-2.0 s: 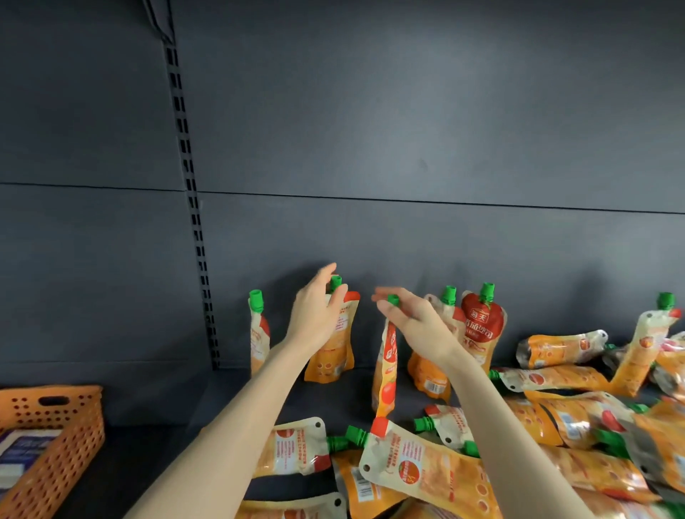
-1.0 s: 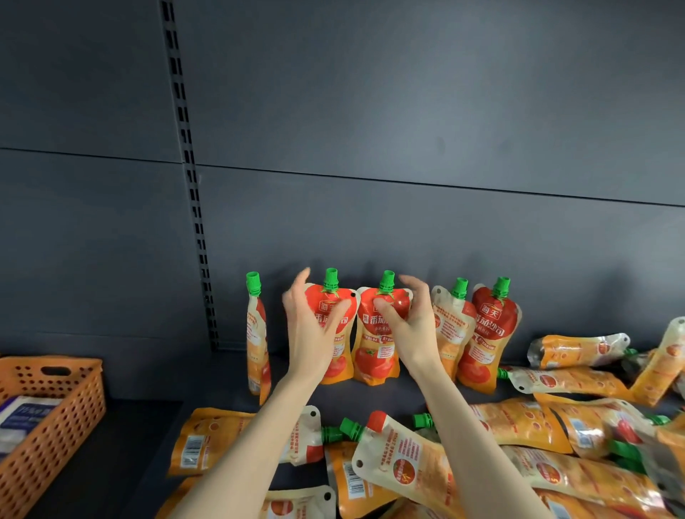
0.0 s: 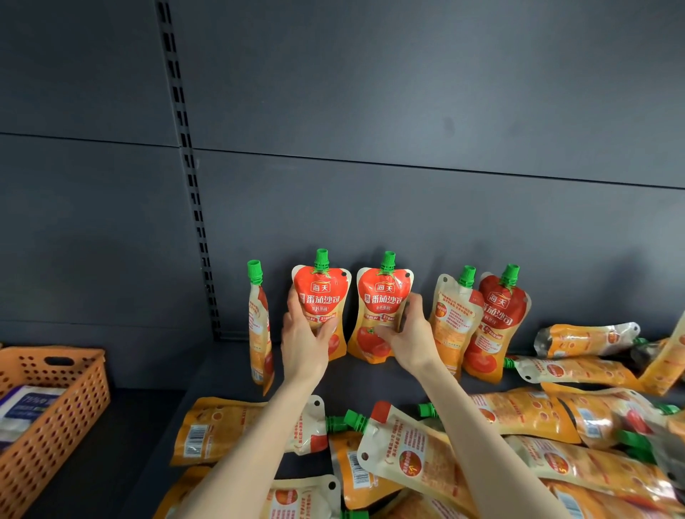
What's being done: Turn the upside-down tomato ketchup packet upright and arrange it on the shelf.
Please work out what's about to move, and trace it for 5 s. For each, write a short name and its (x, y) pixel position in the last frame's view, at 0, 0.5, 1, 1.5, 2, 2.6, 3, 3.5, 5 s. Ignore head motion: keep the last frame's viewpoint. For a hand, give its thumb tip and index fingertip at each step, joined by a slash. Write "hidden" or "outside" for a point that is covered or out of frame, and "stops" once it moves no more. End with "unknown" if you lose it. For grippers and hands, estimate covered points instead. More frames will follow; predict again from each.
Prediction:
red and orange ketchup pouch: (380, 314) (387, 288) stops
red and orange ketchup pouch: (454, 323) (454, 323) (454, 323) (474, 339) (463, 333) (392, 337) (385, 333) (386, 331) (395, 314)
red and orange ketchup pouch: (495, 326) (495, 326) (495, 326) (503, 331) (496, 330) (443, 335) (437, 333) (441, 331) (445, 330)
red and orange ketchup pouch: (417, 460) (417, 460) (417, 460) (417, 460) (417, 460) (417, 460) (417, 460) (417, 460) (408, 438)
left hand: (335, 315)/(293, 284) (348, 328)/(303, 293) (471, 286)/(452, 265) (473, 280)/(460, 267) (464, 306)/(453, 291) (392, 311)/(383, 296) (391, 335)/(370, 301) (388, 332)/(369, 304) (292, 345)/(229, 322)
right hand: (377, 323)/(397, 295) (393, 317)/(417, 290) (522, 298)/(524, 284) (497, 288)/(495, 294) (484, 296)/(493, 288) (434, 302)/(447, 288) (421, 334)/(444, 309) (431, 333)/(452, 308) (362, 491)/(376, 413)

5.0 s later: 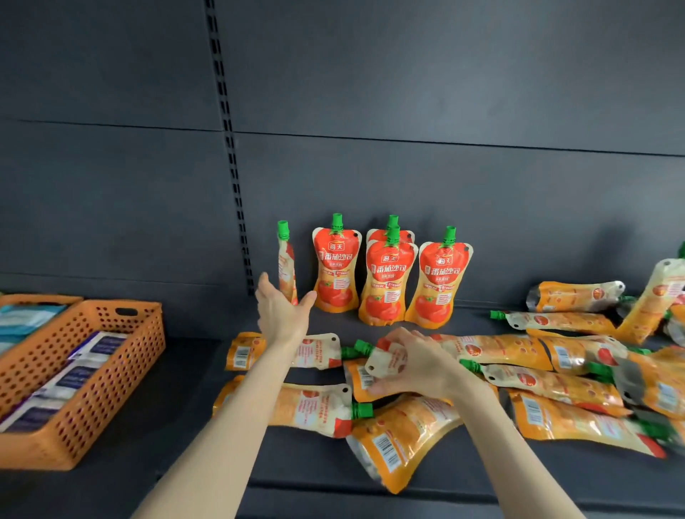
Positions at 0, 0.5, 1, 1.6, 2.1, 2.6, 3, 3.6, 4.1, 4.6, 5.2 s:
red and orange ketchup pouch: (287, 270) (279, 270) (303, 276) (314, 287) (314, 287) (316, 276) stops
red and orange ketchup pouch: (407, 366) (379, 311) (352, 290) (368, 296) (366, 296) (373, 284) stops
red and orange ketchup pouch: (294, 351) (294, 351) (294, 351) (294, 351) (294, 351) (294, 351) (283, 350) (285, 356) (308, 347) (323, 358) (324, 326)
red and orange ketchup pouch: (369, 381) (369, 381) (369, 381) (369, 381) (369, 381) (369, 381) (391, 378) (401, 377) (381, 367) (388, 380) (399, 351)
left hand: (313, 289)/(263, 272) (287, 268)/(286, 259) (311, 270)/(315, 258) (323, 297)/(315, 269) (324, 299)/(314, 273) (322, 334)/(307, 308) (337, 359)/(321, 331) (329, 348)/(331, 337) (338, 324)/(345, 321) (364, 343)/(358, 340) (307, 288)/(320, 283)
right hand: (366, 388)/(379, 341) (360, 272)/(349, 273) (370, 258)/(363, 262) (369, 294)/(389, 268) (369, 297)/(384, 272) (379, 327)/(390, 312) (372, 394)/(374, 356) (400, 385)/(401, 353) (379, 360)/(381, 355) (406, 392)/(409, 367) (402, 312)/(421, 300)

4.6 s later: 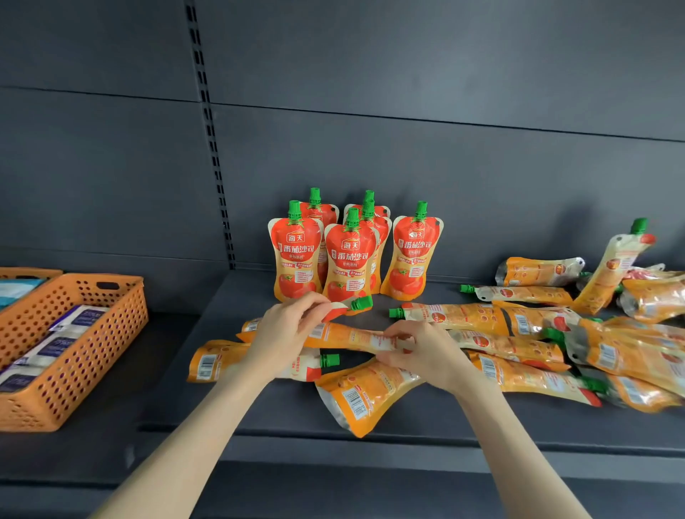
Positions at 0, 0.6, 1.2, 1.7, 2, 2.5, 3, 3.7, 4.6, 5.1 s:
red and orange ketchup pouch: (298, 319) (299, 289) stops
red and orange ketchup pouch: (359, 339) (366, 310) (361, 300) (359, 291) (369, 288) stops
red and orange ketchup pouch: (521, 295) (521, 295) (521, 295) (521, 295) (521, 295) (521, 295) (521, 295) (521, 295) (522, 290) (520, 278)
red and orange ketchup pouch: (539, 271) (539, 271) (539, 271) (539, 271) (539, 271) (539, 271) (539, 271) (539, 271) (532, 271) (510, 283)
left hand: (335, 304)/(331, 304) (282, 253)/(295, 250) (273, 242)/(289, 252) (310, 291)/(297, 268) (308, 291)/(296, 267) (310, 300)/(299, 275) (311, 301)/(291, 279) (470, 297)/(468, 294) (480, 281)/(474, 279) (465, 254)/(467, 248)
right hand: (376, 351)/(380, 331) (371, 276)/(391, 266) (360, 253)/(364, 228) (347, 302)/(363, 268) (364, 300)/(377, 277) (368, 300)/(378, 281) (367, 297)/(378, 280) (514, 287)/(508, 285) (523, 264)/(517, 257) (522, 276)/(523, 266)

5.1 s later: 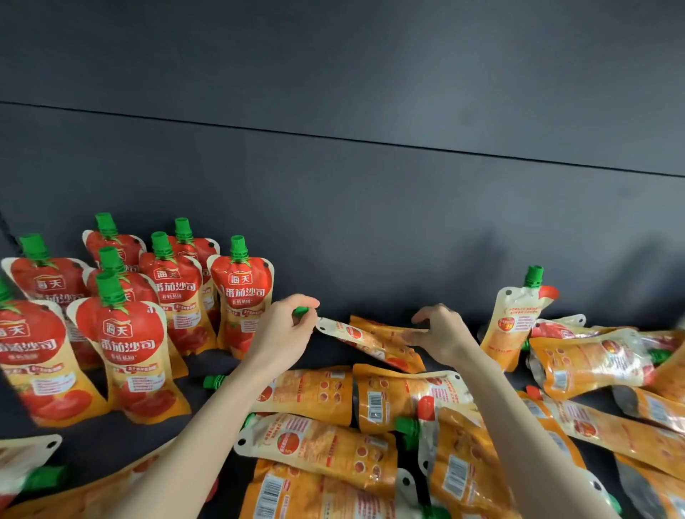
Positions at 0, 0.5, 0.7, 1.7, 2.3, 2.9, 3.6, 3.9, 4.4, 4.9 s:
red and orange ketchup pouch: (369, 345) (365, 337) (365, 329) (348, 316) (348, 316) (337, 311) (333, 309) stops
red and orange ketchup pouch: (398, 336) (392, 322) (403, 313) (400, 318) (395, 316) (391, 315) (391, 310) stops
left hand: (312, 305)/(319, 296) (328, 286)/(330, 267) (355, 272)/(351, 251) (349, 287)/(331, 270) (353, 288)/(336, 271) (345, 291)/(327, 269) (339, 303)/(321, 272) (335, 301)/(317, 268) (331, 307)/(295, 266) (265, 421)/(272, 396)
right hand: (406, 330)/(413, 316) (403, 312)/(394, 304) (403, 295)/(395, 290) (410, 272)/(412, 277) (411, 258)/(396, 258) (399, 262)/(397, 256) (389, 301)/(408, 259) (393, 302)/(411, 261) (401, 300)/(426, 251) (372, 394)/(366, 380)

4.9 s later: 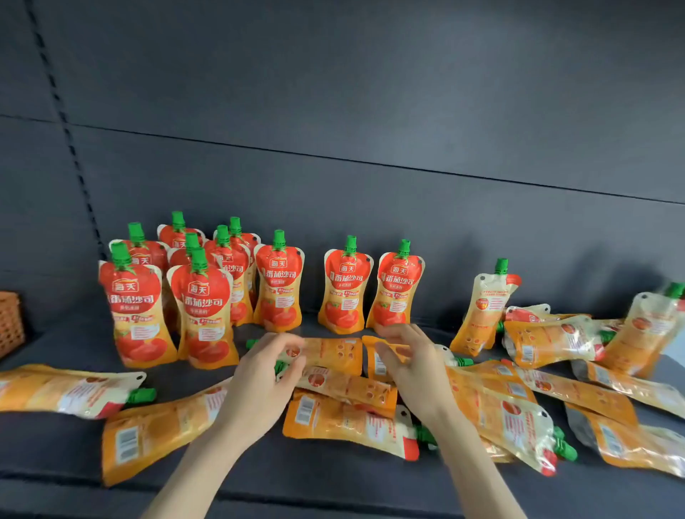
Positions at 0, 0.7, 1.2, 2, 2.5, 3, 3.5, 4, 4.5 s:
red and orange ketchup pouch: (171, 427) (223, 403) (219, 405) (98, 358) (76, 358) (22, 361) outside stops
red and orange ketchup pouch: (342, 387) (338, 390) (319, 389) (170, 357) (196, 353) (180, 352) (152, 362) stops
red and orange ketchup pouch: (59, 392) (59, 392) (59, 392) (59, 392) (59, 392) (59, 392) (59, 392) (90, 401) (52, 428)
red and orange ketchup pouch: (350, 424) (350, 424) (350, 424) (350, 424) (350, 424) (350, 424) (350, 424) (330, 434) (283, 437)
left hand: (303, 354)/(308, 337) (219, 424)/(208, 386) (202, 410)/(208, 379) (138, 335)/(131, 326) (180, 344)/(174, 318) (180, 360)/(168, 321) (139, 390)/(125, 355) (102, 439)/(90, 416) (61, 443)/(41, 434)
right hand: (378, 340)/(374, 330) (275, 388)/(299, 368) (288, 363)/(289, 367) (242, 306)/(232, 313) (238, 352)/(252, 334) (243, 352)/(256, 330) (247, 376)/(274, 349) (259, 439)/(262, 406) (205, 448)/(225, 413)

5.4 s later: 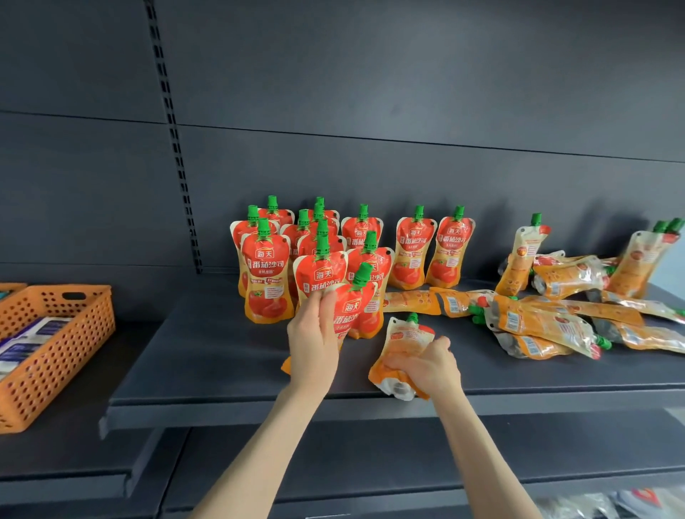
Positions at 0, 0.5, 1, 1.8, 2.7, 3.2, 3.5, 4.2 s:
red and orange ketchup pouch: (334, 319) (351, 324) (330, 317) (319, 320) (277, 310) (270, 313) (269, 314) (283, 313)
red and orange ketchup pouch: (405, 356) (434, 329) (399, 301) (377, 313) (331, 310) (332, 311) (333, 312) (340, 303)
left hand: (332, 291)/(343, 287) (365, 322)/(341, 289) (337, 317)/(317, 288) (327, 332)/(315, 300) (292, 325)/(282, 294) (281, 327)/(272, 298) (282, 328)/(265, 299) (388, 331)/(391, 317)
right hand: (383, 355)/(429, 346) (421, 334)/(437, 321) (388, 309)/(397, 289) (361, 324)/(377, 307) (317, 323)/(336, 304) (317, 327)/(339, 302) (316, 327)/(340, 303) (446, 315)/(442, 308)

